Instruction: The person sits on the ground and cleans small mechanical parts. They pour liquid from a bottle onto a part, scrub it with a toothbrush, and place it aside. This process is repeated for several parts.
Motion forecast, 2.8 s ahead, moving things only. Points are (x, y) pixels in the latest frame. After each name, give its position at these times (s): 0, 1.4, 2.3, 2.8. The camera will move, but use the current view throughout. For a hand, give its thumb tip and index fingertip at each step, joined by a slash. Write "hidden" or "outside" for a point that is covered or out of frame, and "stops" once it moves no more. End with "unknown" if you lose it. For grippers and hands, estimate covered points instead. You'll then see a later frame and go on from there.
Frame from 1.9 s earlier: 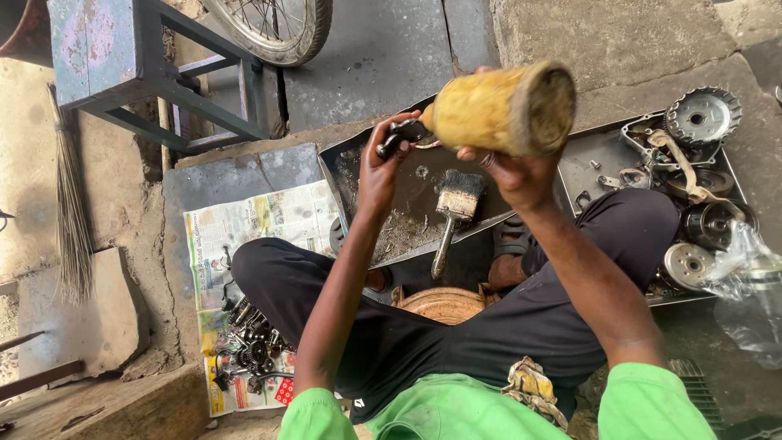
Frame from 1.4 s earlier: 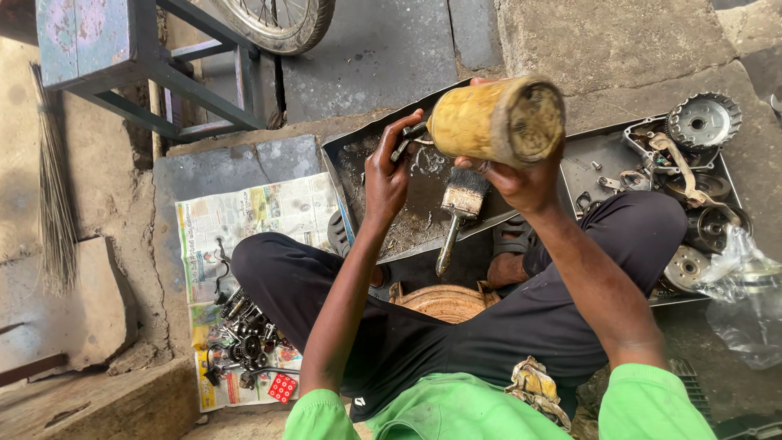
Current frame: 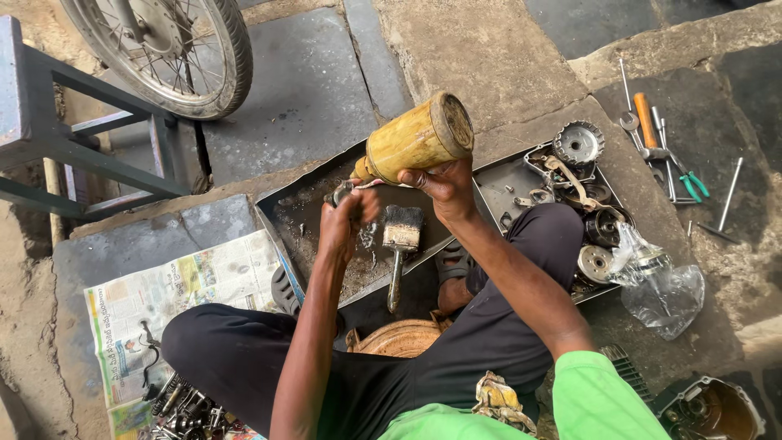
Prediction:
yellow squeeze bottle: (415, 141) (403, 145) (411, 146) (434, 123)
small dark metal engine part: (345, 192) (358, 193) stops
left hand: (360, 193)/(361, 180) (371, 191)/(365, 187) (316, 184)/(368, 169) (373, 197)/(367, 171)
right hand: (402, 175)/(412, 133) (394, 179)/(399, 147) (397, 181)/(410, 136) (427, 151)/(443, 107)

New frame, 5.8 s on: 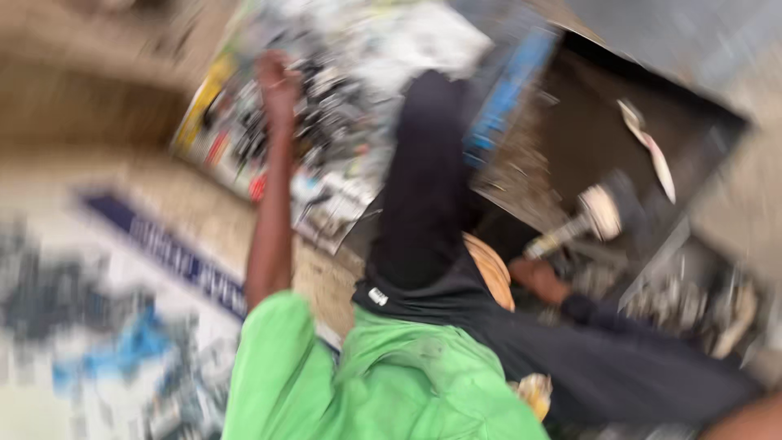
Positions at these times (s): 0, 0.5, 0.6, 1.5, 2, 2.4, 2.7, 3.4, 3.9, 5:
flower-shaped metal plate with center bearing: hidden (595, 346) (595, 346) (595, 346) (595, 346) (587, 340) (590, 351) (764, 420) (629, 195) (630, 178)
dark round metal ring gear: hidden hidden hidden (600, 362) (583, 388) (571, 408) (571, 408) (571, 408) hidden hidden
left hand: (288, 56)/(279, 40) outside outside (536, 26)/outside (536, 34)/(548, 2) (521, 28)/outside (529, 34)/outside (609, 118)/(610, 112) (635, 156)/(634, 173) (615, 116)/(633, 147)

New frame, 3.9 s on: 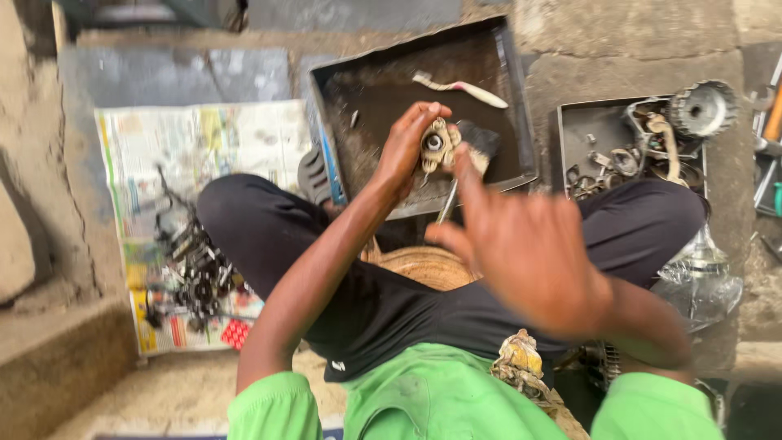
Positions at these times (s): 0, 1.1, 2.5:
flower-shaped metal plate with center bearing: (436, 143) (425, 131) (438, 154)
left hand: (436, 103)/(454, 111) (392, 91)/(433, 96) (417, 122)/(452, 122)
right hand: (432, 237)/(460, 146) (443, 162)/(424, 109) (445, 154)/(445, 130)

